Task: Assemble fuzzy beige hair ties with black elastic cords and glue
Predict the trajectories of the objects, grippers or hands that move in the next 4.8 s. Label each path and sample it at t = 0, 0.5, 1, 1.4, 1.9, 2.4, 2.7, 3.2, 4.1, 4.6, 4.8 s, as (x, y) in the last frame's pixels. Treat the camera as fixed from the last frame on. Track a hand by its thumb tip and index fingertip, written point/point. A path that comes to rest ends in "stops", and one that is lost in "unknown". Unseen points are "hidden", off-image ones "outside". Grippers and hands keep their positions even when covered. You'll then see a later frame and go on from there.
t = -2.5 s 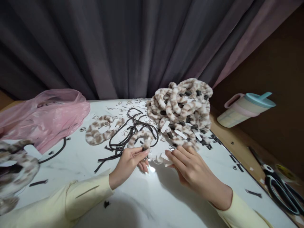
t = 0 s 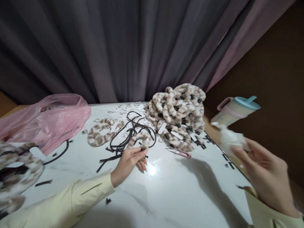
fuzzy beige spotted hair tie ring: (139, 141) (142, 146) (139, 147) (138, 148) (137, 146) (136, 146) (135, 147) (139, 151) (148, 184) (150, 184) (151, 184)
pink thread snips: (179, 153) (179, 153) (179, 153) (179, 153) (170, 149) (173, 148) (174, 154) (170, 164) (166, 203) (165, 194) (165, 193)
left hand: (149, 150)/(146, 160) (151, 157)/(148, 160) (151, 156)/(147, 164) (150, 157)/(146, 162) (150, 157)/(145, 162) (148, 154)/(145, 161) (149, 156)/(145, 164) (143, 153)/(147, 153) (148, 191)/(161, 183) (150, 192)/(160, 186) (153, 191)/(158, 192)

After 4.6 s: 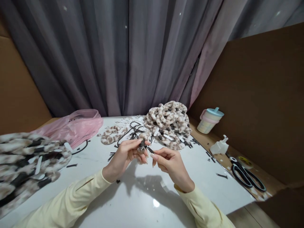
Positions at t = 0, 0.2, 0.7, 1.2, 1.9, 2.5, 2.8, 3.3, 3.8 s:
pink thread snips: (152, 152) (153, 151) (155, 151) (159, 151) (155, 150) (161, 150) (156, 150) stops
left hand: (143, 139)/(149, 144) (145, 140)/(148, 147) (150, 142)/(151, 149) (146, 138)/(148, 146) (146, 139)/(150, 146) (149, 140)/(151, 151) (147, 138)/(149, 146) (146, 137)/(150, 143) (148, 138)/(152, 146)
right hand: (152, 154)/(152, 156) (153, 153)/(153, 156) (154, 154)/(154, 155) (158, 155)/(159, 158) (155, 153)/(154, 155) (160, 153)/(159, 155) (156, 152)/(156, 157) (155, 151)/(153, 153) (156, 153)/(154, 152)

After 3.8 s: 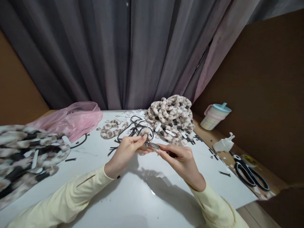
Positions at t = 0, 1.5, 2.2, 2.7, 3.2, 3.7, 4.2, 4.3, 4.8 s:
fuzzy beige spotted hair tie ring: (144, 137) (138, 137) (138, 136) (143, 137) (146, 141) (146, 147) (150, 156) (153, 159) (156, 163)
pink thread snips: (158, 148) (144, 139) (152, 135) (154, 139) (152, 140) (176, 151) (188, 157) stops
left hand: (150, 135)/(154, 143) (141, 129)/(144, 135) (141, 123)/(143, 128) (145, 126)/(149, 132) (147, 129)/(151, 135) (150, 148)/(143, 158) (156, 162)/(156, 160) (157, 165)/(158, 163) (156, 167)/(159, 164)
right hand: (158, 151)/(156, 149) (144, 142)/(143, 147) (153, 138)/(155, 144) (154, 142)/(158, 150) (152, 142)/(155, 152) (172, 151)/(175, 154) (159, 159)/(152, 158) (158, 160)/(152, 163) (162, 163)/(159, 167)

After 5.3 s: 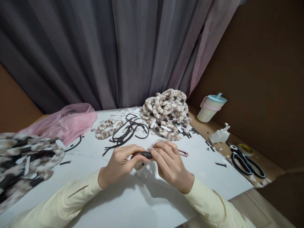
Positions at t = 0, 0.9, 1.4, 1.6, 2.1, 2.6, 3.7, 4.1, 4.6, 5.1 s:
fuzzy beige spotted hair tie ring: (145, 158) (148, 151) (149, 150) (148, 153) (149, 154) stops
left hand: (144, 154)/(146, 157) (146, 153)/(146, 152) (145, 155)/(149, 150) (143, 154)/(141, 161) (146, 160)/(135, 170) (146, 163)/(135, 172) (145, 165)/(129, 169) stops
right hand: (156, 157)/(148, 152) (151, 151)/(147, 147) (156, 153)/(149, 150) (156, 155)/(147, 151) (154, 158)/(146, 155) (155, 159)/(148, 158) (154, 163)/(146, 159) (155, 160)/(149, 159) (154, 164)/(147, 161) (154, 166)/(145, 161)

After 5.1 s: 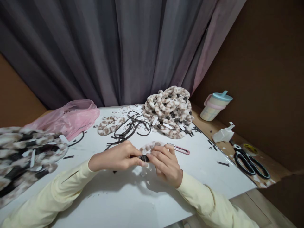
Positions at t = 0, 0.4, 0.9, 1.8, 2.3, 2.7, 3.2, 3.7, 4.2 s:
fuzzy beige spotted hair tie ring: (149, 152) (149, 152) (149, 152) (144, 157) (141, 160) (140, 159) (142, 155) (144, 155) (144, 158)
left hand: (145, 162)/(130, 164) (145, 161)/(132, 167) (144, 161)/(139, 167) (146, 166)/(134, 165) (137, 139)/(132, 144) (140, 142)/(138, 143) (145, 152)/(146, 148) (144, 149)/(147, 150) (148, 149)/(150, 152)
right hand: (156, 162)/(147, 158) (154, 161)/(145, 158) (155, 160)/(144, 156) (146, 156)/(147, 152) (147, 151)/(147, 149) (147, 147)/(146, 147) (148, 149)/(149, 146) (157, 152)/(149, 154) (157, 151)/(149, 151)

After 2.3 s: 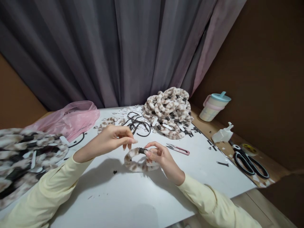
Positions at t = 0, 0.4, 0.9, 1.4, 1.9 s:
left hand: (136, 139)/(132, 145) (139, 142)/(137, 144) (144, 153)/(146, 149) (143, 149)/(147, 150) (147, 150)/(149, 152)
right hand: (146, 151)/(147, 149) (146, 148)/(145, 147) (147, 149)/(148, 146) (156, 152)/(148, 154) (156, 151)/(148, 151)

